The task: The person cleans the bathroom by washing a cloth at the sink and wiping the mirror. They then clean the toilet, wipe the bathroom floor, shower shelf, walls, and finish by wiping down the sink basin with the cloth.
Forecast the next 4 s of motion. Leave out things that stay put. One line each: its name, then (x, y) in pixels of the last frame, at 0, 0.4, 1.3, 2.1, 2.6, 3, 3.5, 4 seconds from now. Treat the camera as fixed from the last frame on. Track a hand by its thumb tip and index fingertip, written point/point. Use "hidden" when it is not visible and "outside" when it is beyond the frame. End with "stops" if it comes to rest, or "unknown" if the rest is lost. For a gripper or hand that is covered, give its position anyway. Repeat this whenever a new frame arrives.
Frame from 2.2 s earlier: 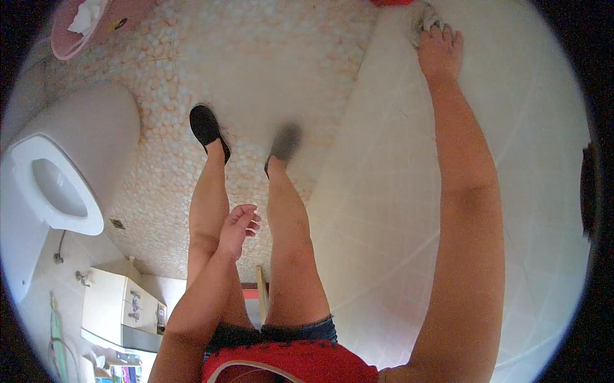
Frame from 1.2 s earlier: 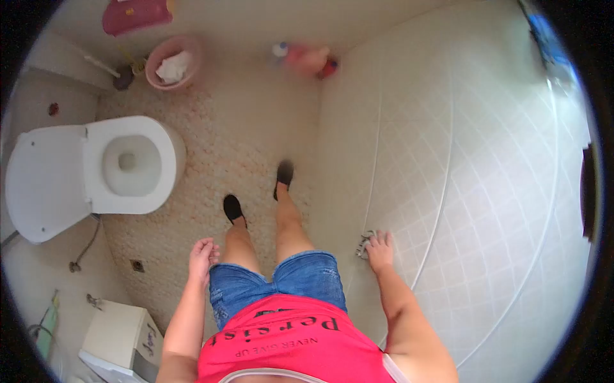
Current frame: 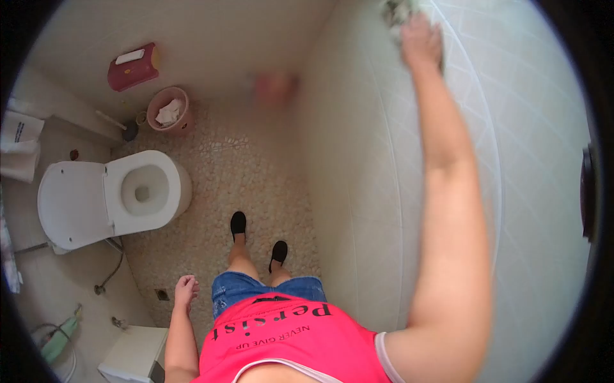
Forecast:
beige cleaning cloth: (397, 14) (386, 220) (358, 200) outside outside hidden outside outside
left hand: (191, 278)/(192, 277) (168, 254)/(169, 254) outside unknown
right hand: (409, 41)/(411, 31) (395, 221)/(396, 213) (377, 198)/(381, 190) outside unknown

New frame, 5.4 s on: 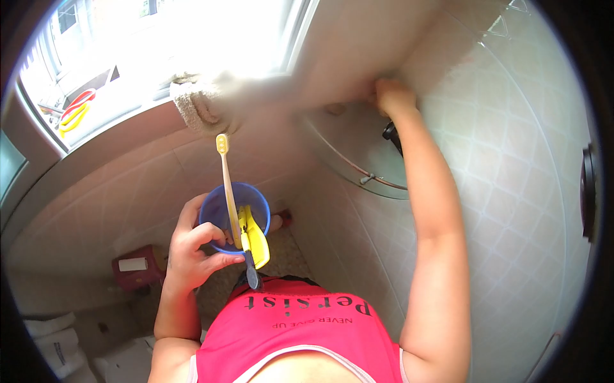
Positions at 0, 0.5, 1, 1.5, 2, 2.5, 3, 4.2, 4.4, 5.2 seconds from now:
beige cleaning cloth: (201, 103) (201, 103) (201, 103) (201, 103) (252, 68) (376, 119) (369, 118) (386, 137) (412, 108) (366, 104)
blue cup with toothbrushes: (235, 218) (227, 223) (188, 270) (187, 290) (264, 187) (284, 176) (274, 183) (291, 176) (290, 177) (308, 161)
small cream soap piece: hidden (399, 77) (311, 230) hidden hidden hidden hidden hidden hidden hidden
left hand: (243, 260)/(221, 243) (241, 264)/(217, 251) (213, 291)/(198, 297) (210, 309)/(198, 316) (286, 226)/(259, 217) (297, 211)/(275, 201) (286, 215)/(267, 207) (303, 211)/(279, 197) (306, 211)/(282, 197) (327, 199)/(299, 182)
right hand: (376, 98)/(380, 94) (401, 86)/(391, 64) (313, 232)/(305, 222) (266, 258)/(258, 252) (291, 63)/(286, 43) (372, 103)/(367, 93) (364, 95)/(354, 89) (406, 136)/(400, 131) (425, 91)/(426, 81) (379, 96)/(368, 84)

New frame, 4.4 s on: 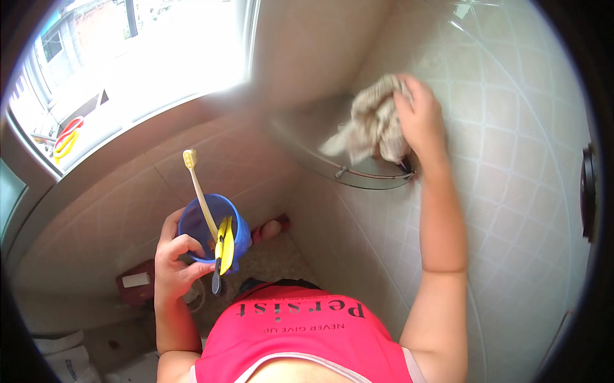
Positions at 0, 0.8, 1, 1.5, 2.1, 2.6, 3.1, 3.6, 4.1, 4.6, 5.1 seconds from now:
beige cleaning cloth: (372, 123) (323, 121) (336, 159) (451, 195) (482, 227) (416, 124) (391, 168) (383, 166) (383, 172) (382, 158) (374, 190)
blue cup with toothbrushes: (212, 230) (219, 217) (253, 160) (334, 105) (326, 109) stops
black electric shaver: (406, 165) (406, 165) (406, 165) (406, 165) (410, 159) (399, 257) (343, 188) stops
left hand: (223, 270)/(201, 253) (232, 265)/(205, 244) (263, 214)/(228, 195) (343, 124)/(316, 112) (398, 148)/(404, 144) (383, 254)/(398, 232) (336, 202)/(342, 156) unknown
right hand: (387, 97)/(390, 82) (335, 109)/(321, 96) (345, 141)/(324, 135) (481, 200)/(466, 174) (497, 236)/(501, 206) (442, 120)/(433, 94) (403, 161)/(384, 150) (395, 151)/(388, 145) (381, 159)/(378, 148) (380, 189)/(402, 176) (375, 247)/(383, 243)

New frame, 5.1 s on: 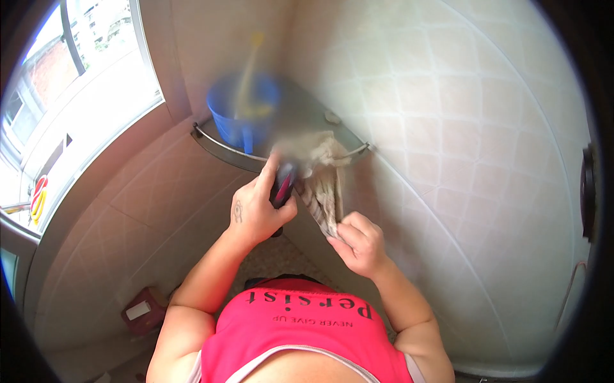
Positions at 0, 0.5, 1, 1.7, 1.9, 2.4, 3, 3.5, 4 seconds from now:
beige cleaning cloth: (321, 177) (314, 164) (347, 258) (279, 181) (318, 184) (265, 213) (420, 231) (477, 145) (429, 217)
black electric shaver: (282, 187) (282, 187) (270, 188) (224, 192) (196, 204) (180, 212) (381, 122) (353, 132) (319, 135)
left hand: (285, 198)/(276, 146) (284, 197)/(271, 146) (272, 198)/(258, 146) (237, 199)/(201, 162) (204, 209)/(170, 177) (191, 219)/(170, 194) (360, 154)/(377, 106) (345, 151)/(349, 122) (321, 164)/(334, 144)
right hand: (333, 238)/(341, 233) (320, 190)/(334, 174) (404, 282)/(402, 269) (253, 200)/(240, 191) (297, 196)/(291, 190) (205, 181)/(191, 164) (429, 238)/(432, 218) (482, 153)/(485, 136) (442, 187)/(444, 168)

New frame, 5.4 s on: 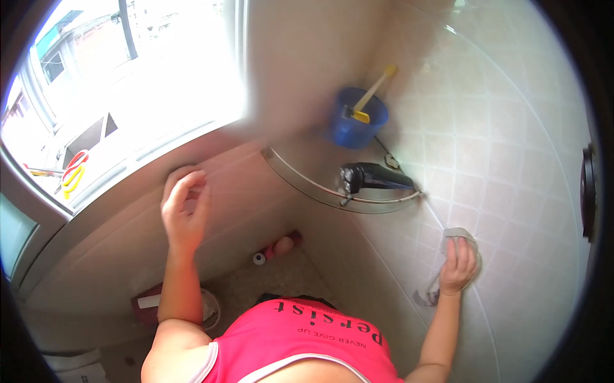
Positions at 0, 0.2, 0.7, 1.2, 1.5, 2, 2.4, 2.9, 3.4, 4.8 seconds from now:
beige cleaning cloth: (451, 251) (484, 237) (174, 83) (137, 156) (189, 132) (88, 219) (105, 221) (50, 244) (28, 268) (86, 302)
left hand: (208, 190)/(204, 174) (186, 191)/(184, 184) (135, 239)/(130, 235) (120, 269)/(116, 266) (128, 310)/(123, 308) outside outside outside outside outside
right hand: (455, 248)/(455, 237) (502, 226)/(526, 215) (182, 20)/(169, 0) (85, 202)/(92, 188) (124, 177)/(137, 154) (82, 259)/(65, 260) (107, 255)/(81, 255) (63, 274)/(41, 265) unknown

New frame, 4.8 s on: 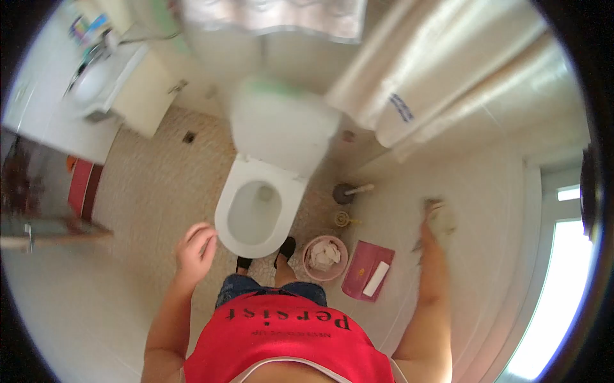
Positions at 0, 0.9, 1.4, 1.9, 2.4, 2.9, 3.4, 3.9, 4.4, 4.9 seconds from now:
beige cleaning cloth: (439, 222) (198, 240) (81, 170) (90, 104) (86, 108) hidden (37, 97) (54, 95) (84, 65) (57, 113)
left hand: (212, 238)/(213, 233) (118, 290)/(116, 287) (95, 260)/(94, 256) (73, 246)/(72, 244) (46, 195)/(46, 193) (29, 164)/(28, 162) (15, 143)/(12, 143) stops
right hand: (432, 197)/(434, 190) (185, 229)/(196, 229) (73, 141)/(74, 147) (89, 114)/(88, 103) (84, 115)/(83, 109) unknown

